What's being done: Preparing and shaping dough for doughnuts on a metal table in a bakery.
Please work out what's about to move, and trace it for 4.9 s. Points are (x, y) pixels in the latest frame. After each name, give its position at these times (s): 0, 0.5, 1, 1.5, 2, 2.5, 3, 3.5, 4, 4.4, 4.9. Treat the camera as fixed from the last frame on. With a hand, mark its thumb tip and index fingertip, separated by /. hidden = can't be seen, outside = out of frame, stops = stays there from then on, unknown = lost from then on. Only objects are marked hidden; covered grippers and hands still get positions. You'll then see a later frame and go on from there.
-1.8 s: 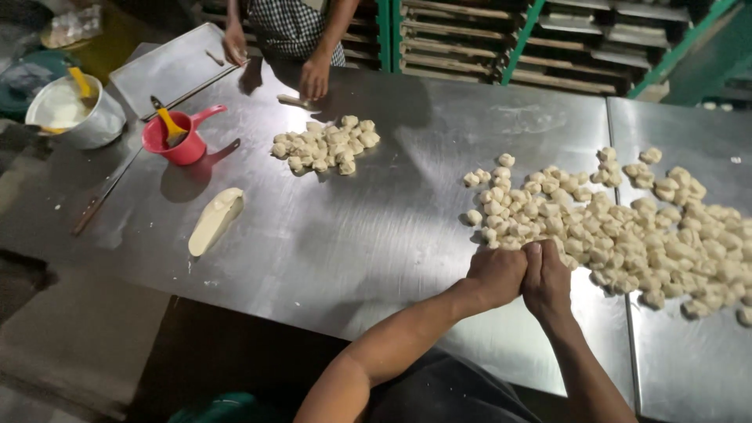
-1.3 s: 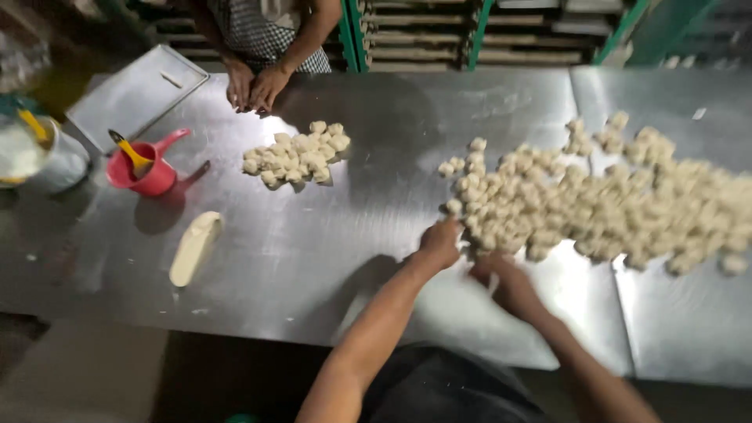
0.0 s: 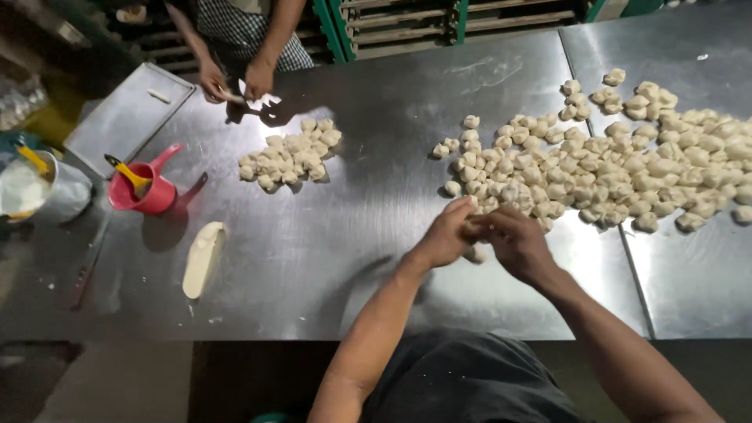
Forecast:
short strip of dough: (472, 233) (432, 247) (445, 227) (437, 240) (430, 253) (422, 266) (419, 256) (466, 236) (463, 210) (481, 208) (480, 206)
left hand: (479, 243)/(478, 200) (485, 230)/(481, 235) (443, 238)/(442, 211) (484, 248)/(477, 246) (443, 227)/(442, 232) (434, 265)/(420, 270) (437, 255)/(418, 263) (472, 237)/(473, 221) (461, 212)/(459, 171) (474, 220)/(463, 218) (480, 226)/(477, 225)
right hand: (485, 232)/(475, 222) (487, 211)/(492, 215) (464, 243)/(458, 221) (479, 224)/(476, 221) (474, 275)/(462, 278) (532, 204)/(544, 199) (512, 205)/(532, 189) (490, 213)/(493, 215) (460, 222)/(465, 211) (491, 204)/(492, 192) (487, 203)/(490, 211)

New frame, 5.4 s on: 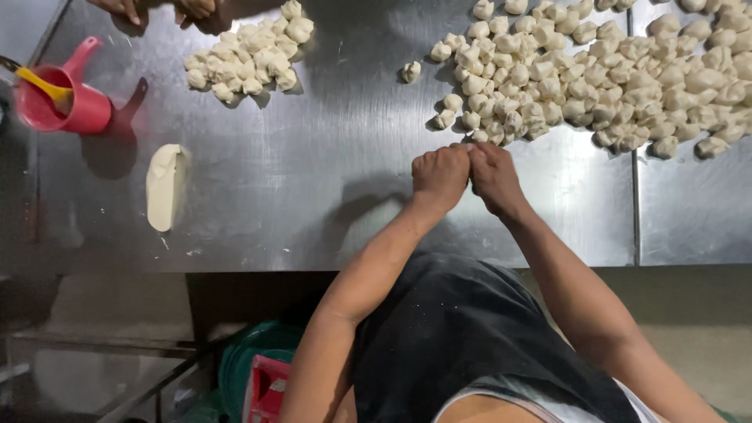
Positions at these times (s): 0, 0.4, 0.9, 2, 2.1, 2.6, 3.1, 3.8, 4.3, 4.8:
long log of dough: (166, 187) (166, 187) (160, 173) (490, 184) (493, 184) (507, 192) (507, 163) (479, 187) (473, 210) (454, 203)
left hand: (458, 163)/(457, 165) (451, 167)/(432, 158) (183, 194)/(167, 198) (426, 213)/(419, 177) (442, 209)/(435, 175) (482, 201)/(492, 187) (546, 156)/(533, 109) (472, 143)/(444, 109) (423, 181)/(409, 147) (389, 202)/(380, 189)
right hand: (470, 146)/(467, 164) (451, 186)/(441, 166) (473, 218)/(468, 216) (558, 195)/(562, 190) (546, 205)/(568, 187) (571, 194)/(562, 180) (565, 191)/(568, 176) (571, 231)/(567, 217) (543, 227)/(561, 208) (550, 224)/(559, 225)

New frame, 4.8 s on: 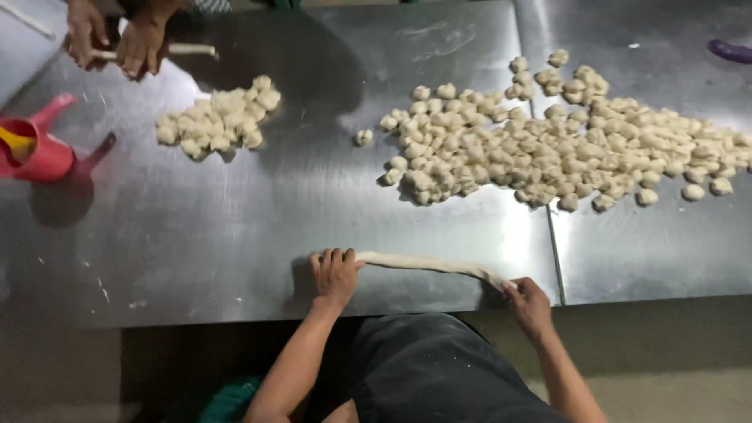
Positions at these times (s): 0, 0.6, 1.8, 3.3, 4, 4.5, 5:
red plastic dipper with yellow brush: (32, 150) (32, 150) (32, 150) (29, 201) (144, 214) (424, 97) (485, 59)
long log of dough: (423, 263) (421, 266) (432, 256) (451, 273) stops
left hand: (367, 261)/(357, 249) (501, 262)/(498, 253) (513, 233)/(507, 239) (87, 217)/(42, 210) (162, 235)/(156, 241) (415, 119)/(406, 118) (468, 109)/(460, 74)
right hand: (509, 281)/(516, 282) (523, 249)/(530, 234) (522, 216)/(519, 236) (516, 319)/(518, 327) (551, 281)/(564, 272) (567, 349)/(570, 341) (548, 342)/(551, 336)

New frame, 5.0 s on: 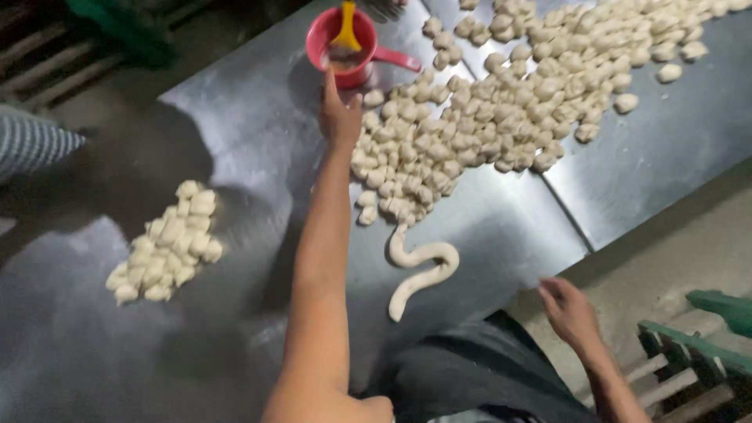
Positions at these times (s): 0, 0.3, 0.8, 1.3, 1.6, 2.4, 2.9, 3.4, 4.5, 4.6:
red plastic dipper with yellow brush: (343, 45) (361, 77) hidden hidden hidden hidden hidden hidden hidden hidden
long log of dough: (428, 261) (430, 248) (434, 258) (411, 272) (410, 274) (441, 186) (384, 250) (418, 209) (446, 213) (450, 211)
left hand: (360, 98)/(331, 69) (361, 221)/(345, 208) (427, 258)/(414, 240) (497, 235)/(486, 231) (488, 210)/(483, 209) (451, 204)/(453, 200) (406, 202)/(405, 207) (431, 228)/(425, 223) (446, 248)/(446, 239) (450, 252)/(447, 248)
right hand: (541, 290)/(542, 281) (421, 223)/(425, 208) (415, 261)/(410, 249) (494, 231)/(488, 223) (494, 187)/(497, 192) (462, 199)/(459, 186) (443, 244)/(447, 257) (441, 218)/(436, 207) (442, 244)/(441, 231) (437, 239)/(438, 235)

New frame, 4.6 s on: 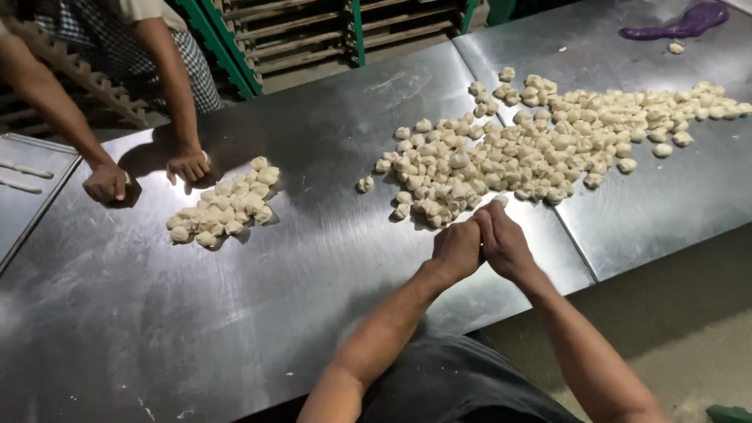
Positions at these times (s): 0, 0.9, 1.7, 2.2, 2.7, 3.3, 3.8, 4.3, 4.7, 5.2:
long log of dough: (482, 223) (473, 218) (430, 271) (468, 222) (456, 251) (457, 233) (457, 217) stops
left hand: (486, 238)/(482, 237) (478, 227)/(476, 223) (441, 234)/(443, 217) (465, 225)/(461, 228) (462, 224)/(449, 196) (467, 217)/(464, 220) (470, 222)/(461, 199) (464, 214)/(462, 219) (452, 236)/(438, 207) (495, 226)/(487, 229)
right hand: (482, 215)/(480, 216) (489, 203)/(480, 195) (448, 238)/(443, 224) (474, 209)/(474, 221) (465, 225)/(458, 214) (479, 207)/(475, 220) (476, 219)/(465, 206) (476, 193)/(478, 205) (468, 238)/(463, 220) (492, 205)/(491, 205)

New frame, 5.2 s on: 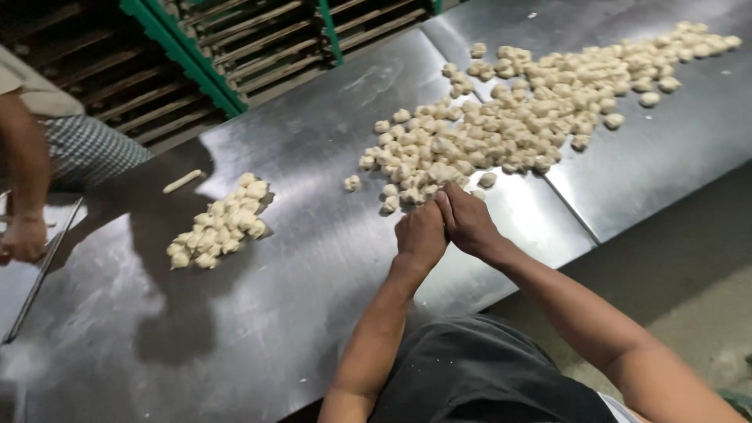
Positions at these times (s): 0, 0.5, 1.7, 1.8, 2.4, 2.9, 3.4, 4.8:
long log of dough: (411, 210) (418, 210) (443, 218) (451, 217) (449, 211) (447, 207) hidden hidden
left hand: (446, 216)/(441, 220) (412, 225)/(404, 198) (439, 228)/(445, 230) (457, 227)/(449, 229) (412, 230)/(408, 223) (446, 222)/(442, 221) (445, 220)/(443, 220) outside
right hand: (436, 198)/(438, 197) (425, 227)/(416, 202) (451, 219)/(449, 210) (465, 205)/(464, 198) (431, 268)/(437, 268) (458, 199)/(456, 189) (455, 203)/(459, 218) (431, 322)/(416, 316)

